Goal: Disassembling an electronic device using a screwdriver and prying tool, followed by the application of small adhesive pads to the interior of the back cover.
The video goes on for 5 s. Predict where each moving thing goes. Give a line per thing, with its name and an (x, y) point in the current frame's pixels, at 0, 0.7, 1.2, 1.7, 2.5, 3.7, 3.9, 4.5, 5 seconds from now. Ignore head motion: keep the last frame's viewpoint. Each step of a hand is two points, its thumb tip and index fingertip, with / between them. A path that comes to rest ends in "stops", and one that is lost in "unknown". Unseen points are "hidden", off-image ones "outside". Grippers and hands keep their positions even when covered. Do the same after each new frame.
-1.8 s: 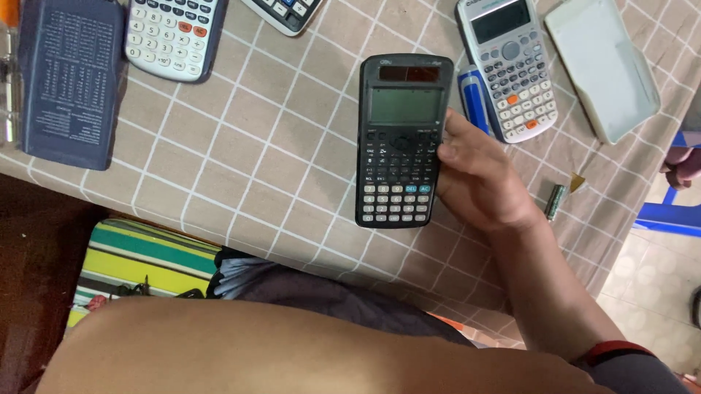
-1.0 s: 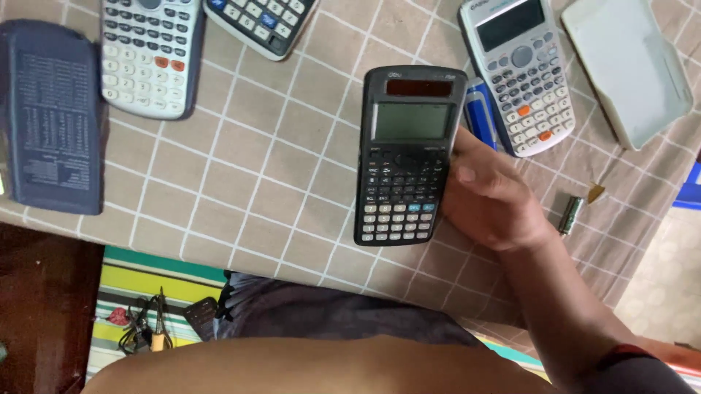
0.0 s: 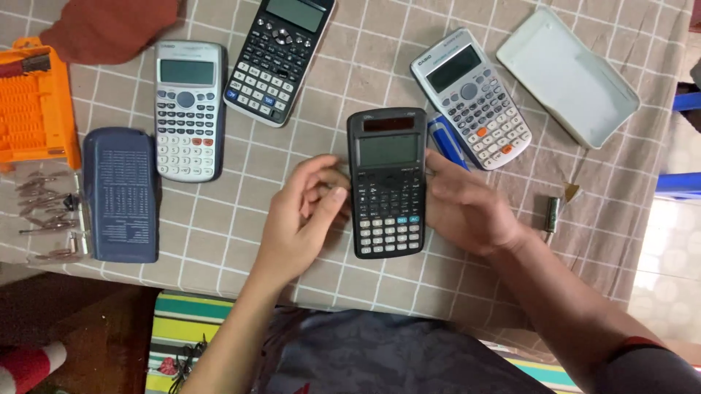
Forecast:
black Deli scientific calculator: (388, 183) (381, 187) (384, 187) (389, 188) (390, 187) (362, 200) (337, 166) (356, 167) (402, 196)
black calculator slide cover: hidden hidden hidden hidden hidden hidden (355, 141) (359, 138) (420, 180)
left hand: (341, 193)/(339, 163) (353, 186)/(343, 165) (350, 187)/(347, 165) (355, 193)/(354, 169) (355, 193)/(354, 168) (339, 182)/(319, 143) (296, 162)/(265, 133) (311, 166)/(295, 161) (344, 187)/(340, 175)
right hand: (430, 191)/(385, 155) (401, 231)/(380, 155) (412, 190)/(383, 157) (421, 186)/(394, 152) (418, 185)/(392, 150) (404, 256)/(371, 195) (405, 252)/(379, 194) (425, 190)/(429, 164) (494, 153)/(513, 147)

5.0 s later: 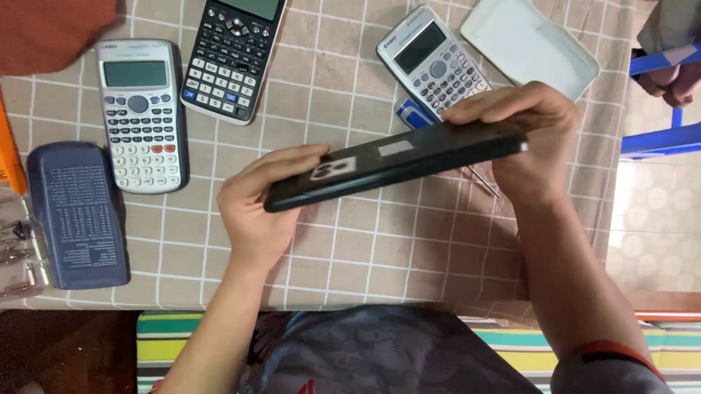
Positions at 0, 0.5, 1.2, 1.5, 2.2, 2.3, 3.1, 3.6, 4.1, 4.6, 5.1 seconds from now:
black Deli scientific calculator: (383, 181) (284, 207) (282, 192) (280, 194) (273, 195) (272, 196) (314, 187) (326, 160) (345, 170) (305, 204) (270, 160)
black calculator slide cover: (400, 162) (450, 87) (413, 128) (403, 149) (395, 168) (393, 169) (407, 186) (406, 172) (429, 190) (404, 198) (484, 34)
small black battery cover: hidden (201, 224) (202, 212) (200, 214) (194, 211) (193, 212) (238, 186) (249, 151) (270, 155) hidden hidden
left hand: (323, 178)/(318, 165) (201, 198)/(226, 211) (175, 179)/(175, 179) (189, 182)/(152, 165) (200, 179)/(180, 153) (199, 181)/(198, 147) (260, 170)/(218, 129) (273, 189)/(227, 117) (301, 208)/(288, 160) (219, 201)/(243, 179) (172, 159)/(179, 134)
right hand: (471, 127)/(489, 119) (509, 92)/(525, 46) (469, 119)/(482, 72) (448, 136)/(447, 92) (433, 155)/(422, 117) (434, 158)/(423, 119) (396, 201)/(408, 149) (400, 186)/(417, 136) (425, 186)/(403, 136) (445, 162)/(423, 163) (542, 63)/(534, 30)

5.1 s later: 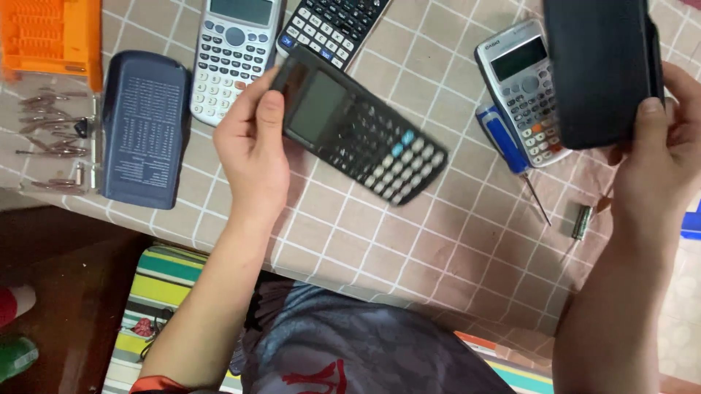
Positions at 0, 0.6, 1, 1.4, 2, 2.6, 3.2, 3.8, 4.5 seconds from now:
black Deli scientific calculator: (359, 126) (360, 190) (373, 202) (398, 211) (405, 205) (406, 203) (413, 208) (397, 207) (435, 209)
black calculator slide cover: (602, 60) (559, 79) (574, 95) stops
blue-handled screwdriver: (506, 146) (506, 146) (506, 146) (506, 146) (506, 146) (506, 146) (506, 146) (506, 146) (520, 123)
small black battery cover: hidden hidden hidden hidden hidden hidden hidden (367, 177) (420, 162)
left hand: (274, 96)/(280, 75) (325, 117)/(350, 116) (348, 143)/(366, 132) (372, 175)/(387, 148) (381, 167)/(394, 142) (383, 164)/(396, 139) (387, 156)/(406, 128) (384, 169)/(383, 144) (391, 164)/(391, 160)
right hand: (649, 104)/(650, 71) (607, 115)/(618, 94) (500, 164)/(497, 140) (429, 217)/(415, 191) (434, 212)/(425, 192) (433, 212)/(424, 189) (442, 224)/(435, 189) (413, 248)/(416, 179) (506, 140)/(519, 124)

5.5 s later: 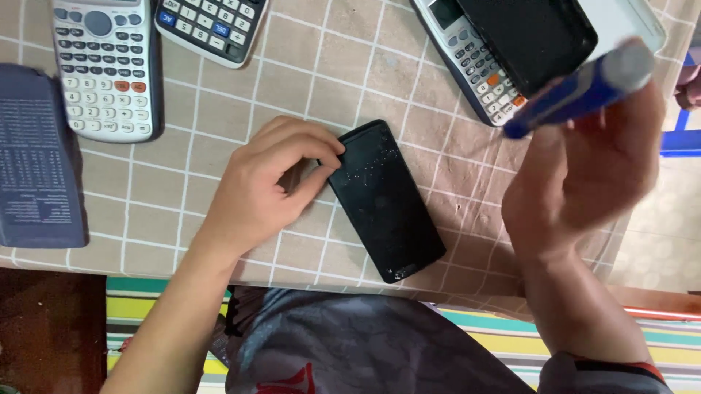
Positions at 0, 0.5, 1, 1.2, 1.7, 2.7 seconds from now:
black Deli scientific calculator: (386, 201) (387, 203) (396, 210) (392, 211) (388, 211) (393, 217)
blue-handled screwdriver: (570, 96) (572, 90) (551, 124) (526, 151) (511, 159) (491, 191)
small black battery cover: (364, 147) (370, 147) (378, 156) (371, 159) (369, 160) (383, 164)
left hand: (336, 163)/(339, 165) (340, 165)/(342, 170) (353, 176)/(354, 176) (350, 177)/(357, 152) (339, 170)/(354, 152) (354, 199)/(369, 155)
right hand: (549, 120)/(633, 52) (551, 110)/(588, 73) (521, 144)/(559, 100) (486, 170)/(513, 131) (486, 157)/(500, 120) (453, 202)/(486, 155)

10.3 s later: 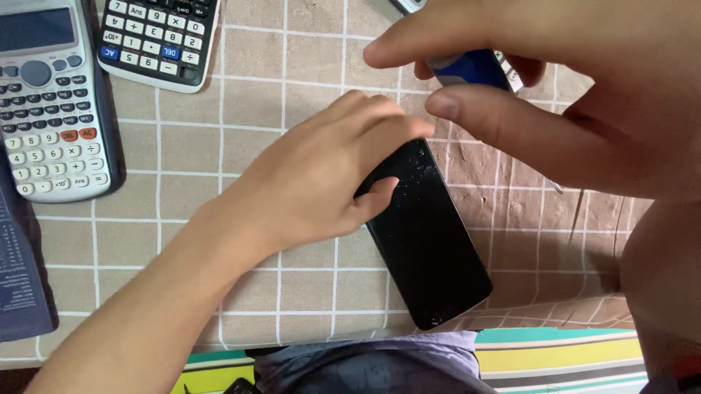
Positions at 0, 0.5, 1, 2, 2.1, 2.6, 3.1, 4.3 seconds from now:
black Deli scientific calculator: (425, 232) (427, 233) (431, 246) (391, 118) (380, 104) (357, 89) (371, 72) (386, 53)
left hand: (391, 184)/(422, 137) (376, 171)/(423, 115) (407, 219)/(427, 162) (347, 122)/(362, 52) (351, 118)/(353, 20) (330, 88)/(317, 10) (260, 68)/(310, 12) (272, 27)/outside

